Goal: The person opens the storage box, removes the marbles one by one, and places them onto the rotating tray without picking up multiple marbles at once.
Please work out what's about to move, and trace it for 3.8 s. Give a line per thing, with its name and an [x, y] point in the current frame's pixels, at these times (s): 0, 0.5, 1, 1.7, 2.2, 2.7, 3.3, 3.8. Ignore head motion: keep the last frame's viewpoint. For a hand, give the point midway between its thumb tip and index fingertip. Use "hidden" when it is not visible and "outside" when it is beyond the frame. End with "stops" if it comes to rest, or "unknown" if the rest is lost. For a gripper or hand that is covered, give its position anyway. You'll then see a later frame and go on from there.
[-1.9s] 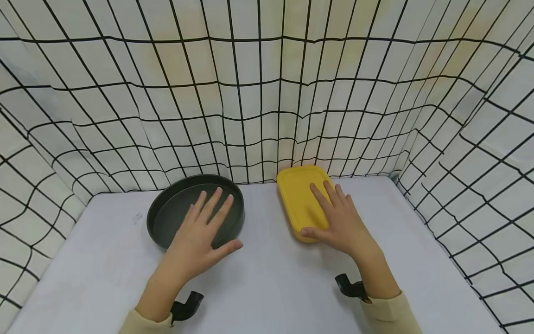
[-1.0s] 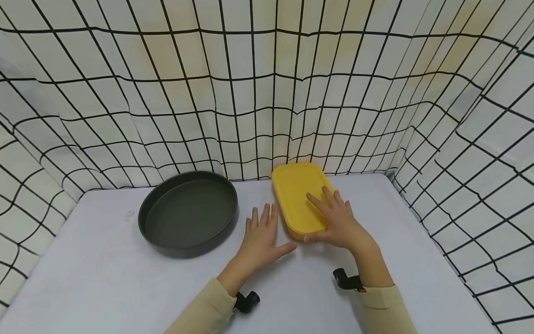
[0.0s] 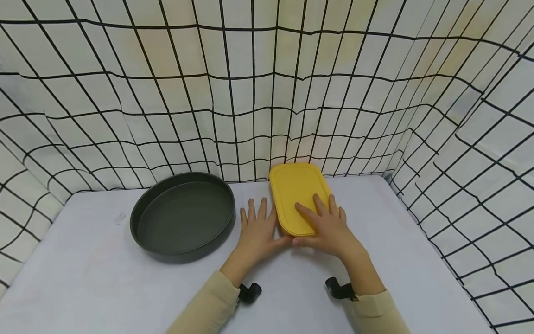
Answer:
yellow plastic box lid: [300, 198] [302, 198] [304, 195] [309, 182] [321, 166] [344, 174] [355, 179] [360, 187]
right hand: [285, 222] [284, 222] [284, 218] [296, 204] [328, 187] [353, 182] [370, 184] [377, 191]

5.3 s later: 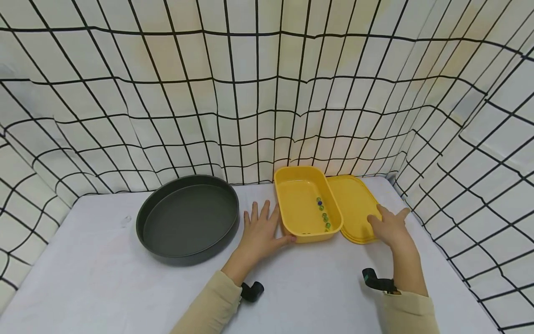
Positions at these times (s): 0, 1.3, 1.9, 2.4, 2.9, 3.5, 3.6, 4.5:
right hand: [362, 209] [312, 204] [294, 210] [293, 212] [298, 219] [295, 221] [294, 222] [291, 226]

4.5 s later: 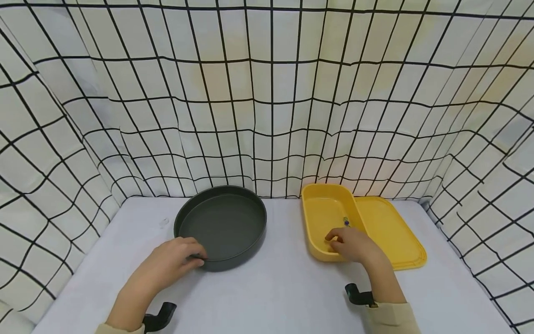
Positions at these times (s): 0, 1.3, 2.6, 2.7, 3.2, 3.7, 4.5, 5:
green glass marble: hidden hidden hidden hidden hidden [323, 229] [288, 217] [258, 225]
left hand: [196, 260] [191, 259] [189, 259] stops
right hand: [317, 241] [314, 247] [316, 250] [317, 250] [317, 244] [311, 229] [277, 215] [247, 221]

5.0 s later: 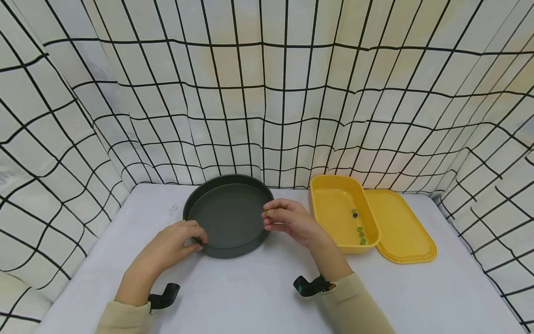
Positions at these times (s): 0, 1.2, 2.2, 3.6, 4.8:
green glass marble: [267, 215] [232, 230] hidden [218, 208] [218, 208]
right hand: [256, 211] [219, 231] [220, 237] [315, 207] [320, 219]

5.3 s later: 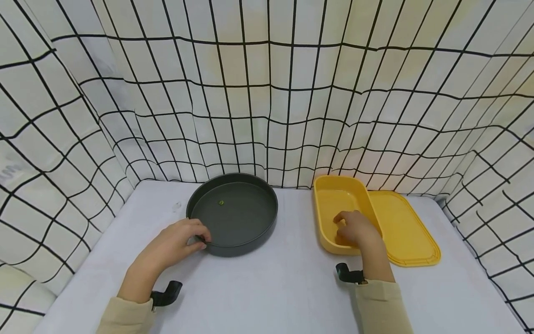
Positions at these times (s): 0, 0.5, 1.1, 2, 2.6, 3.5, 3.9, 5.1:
green glass marble: hidden hidden hidden [318, 211] [302, 210] [278, 220] [267, 215] [250, 221]
right hand: [326, 227] [327, 230] [316, 222] [307, 211] [291, 210] [269, 218] [257, 212] [239, 218]

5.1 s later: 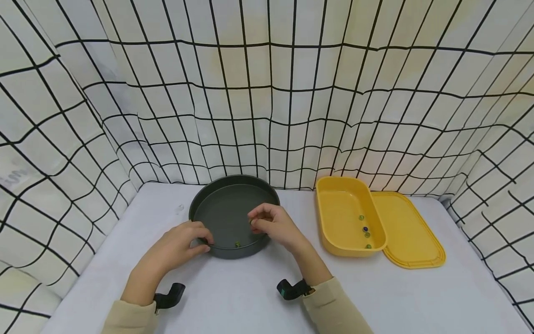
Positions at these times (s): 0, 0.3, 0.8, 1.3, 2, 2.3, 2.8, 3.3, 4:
green glass marble: [252, 223] [250, 225] [247, 230] [250, 228] [246, 235] [247, 235] [247, 235] [243, 237] [238, 240]
right hand: [241, 220] [240, 222] [238, 228] [241, 228] [238, 234] [239, 234] [239, 234] [248, 218] [320, 198]

